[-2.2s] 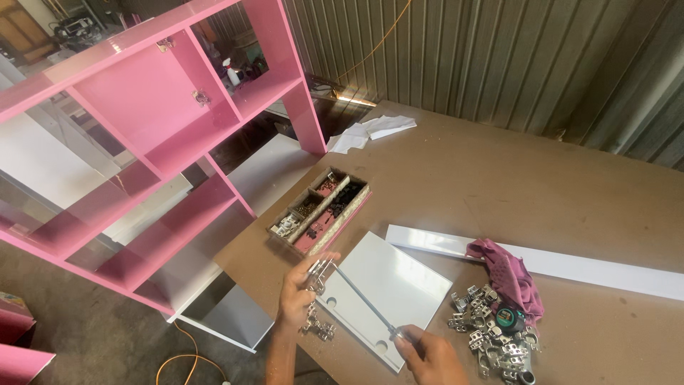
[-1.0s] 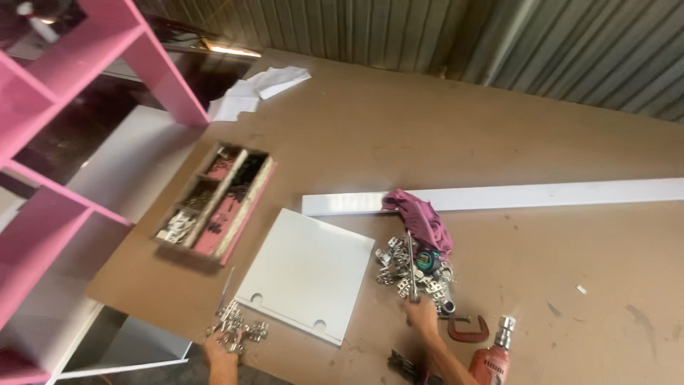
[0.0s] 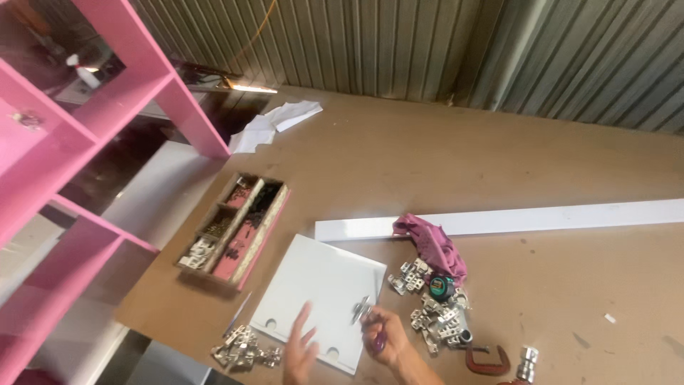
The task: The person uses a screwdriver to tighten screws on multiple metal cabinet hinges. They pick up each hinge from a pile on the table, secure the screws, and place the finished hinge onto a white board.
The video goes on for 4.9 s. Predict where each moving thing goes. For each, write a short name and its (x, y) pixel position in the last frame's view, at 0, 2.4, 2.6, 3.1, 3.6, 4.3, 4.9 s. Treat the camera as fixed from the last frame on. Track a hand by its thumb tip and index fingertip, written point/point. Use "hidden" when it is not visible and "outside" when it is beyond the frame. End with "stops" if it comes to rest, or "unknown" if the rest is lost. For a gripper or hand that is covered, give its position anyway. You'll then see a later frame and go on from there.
purple-handled screwdriver: (377, 317) hidden (351, 347) (348, 348) (347, 312) (345, 306) (341, 305)
metal cabinet hinge: (362, 311) (269, 331) (266, 336) (265, 335) (256, 315) (253, 320) (247, 322)
left hand: (316, 344)/(307, 308) (269, 357)/(279, 308) (263, 363)/(281, 311) (258, 360)/(283, 316) (260, 328)/(265, 294) (256, 334)/(260, 301) (251, 336)/(251, 305)

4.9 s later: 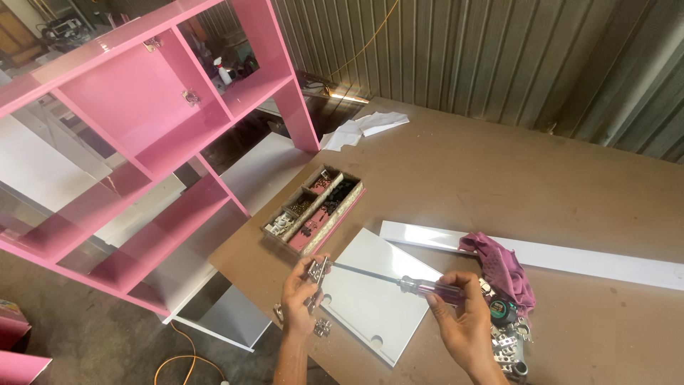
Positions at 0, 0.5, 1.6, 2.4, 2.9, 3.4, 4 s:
purple-handled screwdriver: (398, 281) (394, 282) (388, 288) (388, 298) (387, 299) (386, 300) (390, 286)
metal cabinet hinge: (316, 275) (311, 279) (303, 287) (305, 272) (305, 272) (304, 277) (307, 280)
left hand: (318, 287)/(322, 263) (311, 295)/(319, 269) (303, 306)/(313, 274) (303, 286)/(305, 257) (304, 286)/(307, 255) (306, 293)/(313, 263) (308, 298)/(313, 264)
right hand: (430, 298)/(443, 282) (429, 305)/(444, 272) (424, 299)/(430, 296) (430, 317)/(427, 304) (427, 317)/(424, 305) (433, 305)/(430, 302) (434, 296)/(443, 275)

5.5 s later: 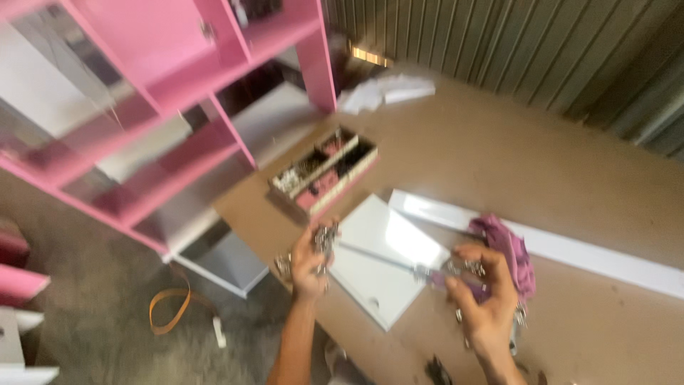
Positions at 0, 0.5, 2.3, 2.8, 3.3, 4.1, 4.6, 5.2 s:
purple-handled screwdriver: (411, 268) (410, 257) hidden hidden (394, 228) (370, 257) (380, 248) (386, 248)
metal cabinet hinge: (324, 241) (327, 230) (337, 192) (330, 194) (327, 189) (305, 225) (307, 218) (311, 224)
left hand: (324, 259)/(331, 228) (328, 246)/(334, 219) (331, 205)/(341, 170) (325, 209)/(334, 179) (322, 200)/(330, 173) (295, 226)/(310, 203) (299, 220)/(317, 203) (306, 219)/(326, 208)

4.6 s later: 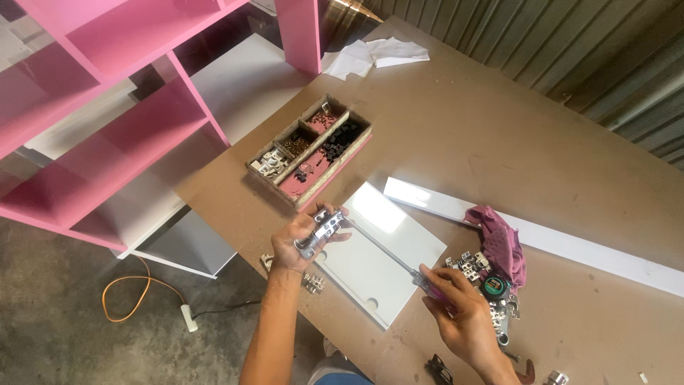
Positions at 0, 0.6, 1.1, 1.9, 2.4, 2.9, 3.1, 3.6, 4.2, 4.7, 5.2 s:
purple-handled screwdriver: (404, 265) (411, 265) (411, 268) (407, 277) (406, 278) (407, 284) (401, 288) (393, 293) (385, 287) (381, 292) (390, 280)
metal cabinet hinge: (320, 232) (329, 236) (331, 240) (326, 244) (326, 244) (339, 241) (339, 241) (344, 241) (344, 233) (343, 236) (318, 233)
left hand: (310, 236)/(331, 213) (318, 233)/(340, 218) (324, 243)/(344, 229) (309, 240)/(337, 225) (312, 242)/(339, 226) (331, 254)/(358, 239) (328, 257)/(358, 239) (325, 257)/(353, 244) (323, 251)/(353, 240) (321, 252)/(352, 241) (305, 237)/(317, 220)
right hand: (427, 300)/(423, 268) (437, 296)/(430, 269) (464, 292)/(432, 279) (440, 302)/(429, 279) (439, 302)/(425, 283) (443, 315)/(426, 293) (423, 320)/(422, 292) (416, 314)/(405, 302) (399, 318)/(391, 296) (395, 312)/(382, 298) (395, 297)/(392, 290)

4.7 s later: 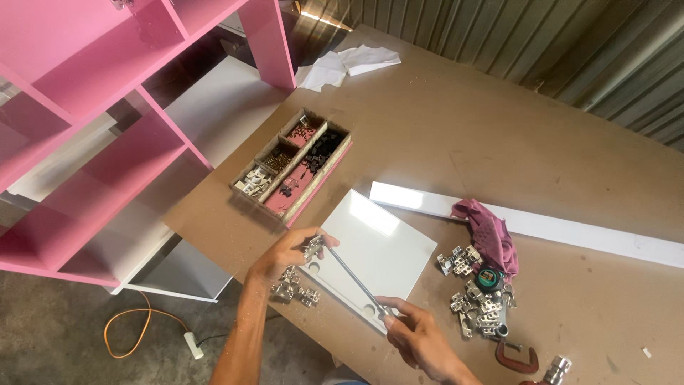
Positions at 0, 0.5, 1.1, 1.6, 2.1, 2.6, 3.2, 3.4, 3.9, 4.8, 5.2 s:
purple-handled screwdriver: (370, 297) (381, 284) (457, 265) (446, 260) (423, 291) (419, 325) (409, 342) (413, 343) (416, 344) (408, 330) (432, 311)
metal cabinet hinge: (312, 249) (301, 246) (255, 262) (258, 255) (255, 268) stops
metal cabinet hinge: hidden hidden hidden (447, 269) (406, 279) (353, 300) (350, 305) (361, 311) (360, 309) (365, 296) (357, 292)
left hand: (303, 266)/(334, 251) (294, 251)/(305, 232) (240, 259)/(239, 265) (252, 277)/(249, 259) (430, 316)/(389, 242) (336, 319)/(362, 261) (331, 315)/(356, 274) (344, 327)/(365, 280) (356, 335)/(380, 287) (367, 320)/(393, 289) (365, 312)/(381, 270)
right hand: (386, 317)/(373, 304) (387, 301)/(384, 294) (445, 280)/(456, 265) (431, 268)/(433, 266) (418, 305)/(413, 288) (427, 378)/(410, 326) (437, 374)/(406, 340) (441, 370)/(409, 339) (447, 350)/(408, 358) (429, 363)/(416, 335) (477, 329)/(462, 320)

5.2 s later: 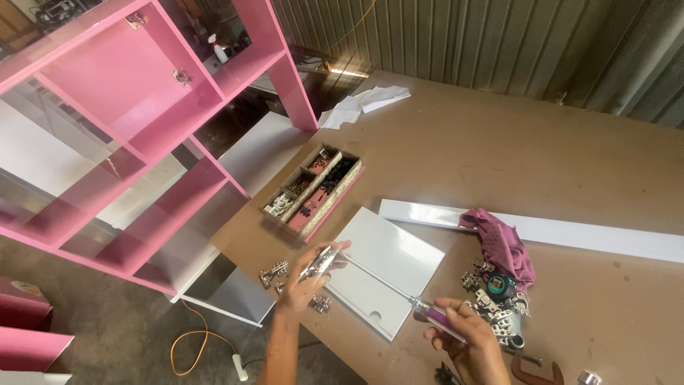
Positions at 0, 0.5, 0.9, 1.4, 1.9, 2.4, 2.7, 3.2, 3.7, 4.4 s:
purple-handled screwdriver: (406, 296) (401, 291) (403, 285) (400, 284) (399, 283) (391, 281) (397, 282) (394, 287) (373, 305) (359, 322)
metal cabinet hinge: (318, 263) (315, 263) (315, 263) (312, 268) (305, 272) (297, 270) (300, 273) (300, 275) (291, 265) (293, 263)
left hand: (326, 281)/(339, 246) (318, 273)/(332, 251) (318, 276)/(329, 252) (319, 282)/(325, 254) (311, 291)/(318, 261) (294, 276)/(311, 260) (306, 295)/(315, 262) (304, 297)/(315, 266) (296, 271)/(298, 266) (298, 268)/(309, 248)
right hand: (447, 312)/(437, 306) (429, 315)/(440, 305) (438, 309)/(448, 300) (434, 314)/(444, 290) (436, 302)/(442, 289) (424, 312)/(443, 282) (440, 295)/(444, 296) (435, 303)/(439, 298) (396, 340)/(399, 315) (373, 358)/(368, 332)

